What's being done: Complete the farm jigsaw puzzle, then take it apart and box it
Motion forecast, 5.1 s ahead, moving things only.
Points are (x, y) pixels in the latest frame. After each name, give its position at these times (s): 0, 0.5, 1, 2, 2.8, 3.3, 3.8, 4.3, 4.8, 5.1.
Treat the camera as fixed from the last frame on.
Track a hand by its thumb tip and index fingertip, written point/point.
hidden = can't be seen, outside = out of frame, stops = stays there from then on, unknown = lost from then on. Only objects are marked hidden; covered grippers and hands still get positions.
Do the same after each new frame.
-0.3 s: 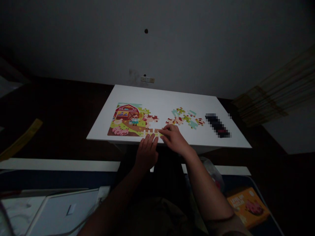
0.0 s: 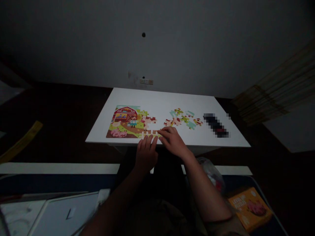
cream and brown puzzle piece: (168, 123) (168, 123) (168, 123) (158, 123) (161, 125) stops
right hand: (163, 137)/(158, 132) (203, 128)/(199, 124) (198, 129)/(196, 126) (162, 122)/(159, 118) (163, 124)/(160, 120) (163, 127)/(159, 123) (179, 120)/(175, 117) (191, 124)/(187, 120) (178, 125)/(179, 120) (177, 127)/(176, 119)

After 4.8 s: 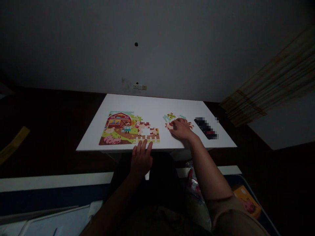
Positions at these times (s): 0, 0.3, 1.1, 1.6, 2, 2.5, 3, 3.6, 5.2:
cow-spotted puzzle piece: (170, 126) (168, 127) (144, 129) (145, 132) (144, 132) (145, 132) (154, 127) (141, 130) (159, 122)
right hand: (171, 130)/(172, 124) (170, 131)/(169, 124) (146, 128)/(147, 128) (147, 130)/(148, 129) (147, 131)/(145, 129) (147, 134)/(144, 127) (155, 125)/(156, 114) (146, 132)/(135, 127) (161, 123)/(161, 117)

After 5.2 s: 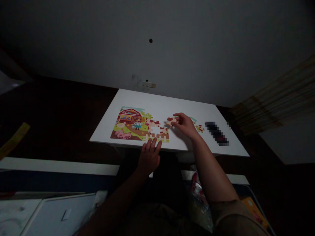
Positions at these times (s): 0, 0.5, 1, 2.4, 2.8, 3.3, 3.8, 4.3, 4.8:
cow-spotted puzzle piece: (170, 121) (165, 123) hidden (165, 123) (162, 124) (162, 124) (169, 119) (168, 120) (167, 121)
right hand: (173, 123)/(173, 116) (166, 124)/(166, 119) unknown

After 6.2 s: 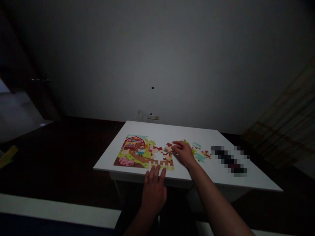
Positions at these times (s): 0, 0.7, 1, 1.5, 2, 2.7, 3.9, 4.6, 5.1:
cow-spotted puzzle piece: (169, 148) (161, 152) (158, 154) (162, 155) stops
light blue puzzle piece: (200, 157) (200, 157) (200, 157) (200, 157) (200, 157) (200, 157) (186, 154) (158, 143) (159, 143)
left hand: (162, 185)/(165, 170) (163, 186)/(166, 169) (165, 184)/(166, 170) (166, 187)/(166, 169) (166, 168)/(164, 156) stops

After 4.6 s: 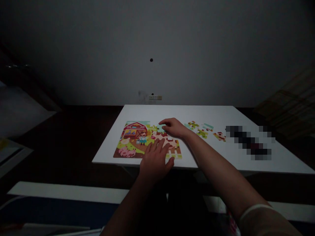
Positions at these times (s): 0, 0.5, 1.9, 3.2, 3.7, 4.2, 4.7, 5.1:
light blue puzzle piece: (161, 128) (163, 128) (167, 123) (165, 122) (158, 122) (153, 121) stops
right hand: (163, 128)/(159, 125) (165, 128)/(161, 124) (169, 121)/(166, 119) (167, 121)/(164, 117) (161, 120)/(159, 116) (155, 120)/(155, 118) (154, 121)/(155, 116) (157, 119)/(153, 116)

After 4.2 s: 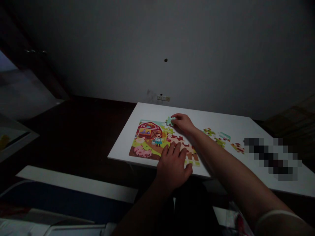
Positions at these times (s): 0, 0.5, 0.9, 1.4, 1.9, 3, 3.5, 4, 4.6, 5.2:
light blue puzzle piece: (170, 122) (169, 123) (172, 123) (172, 124) (173, 123) (211, 147) (211, 147) (211, 147) hidden hidden
green foliage puzzle piece: (209, 132) (209, 132) (209, 132) (209, 132) (209, 132) (209, 132) (209, 132) (198, 131) (183, 129) (176, 130)
right hand: (171, 121)/(171, 119) (171, 122)/(171, 117) (174, 121)/(170, 117) (173, 120)/(169, 118) (173, 120)/(169, 117) (226, 139)/(226, 131) (226, 135)/(223, 130) unknown

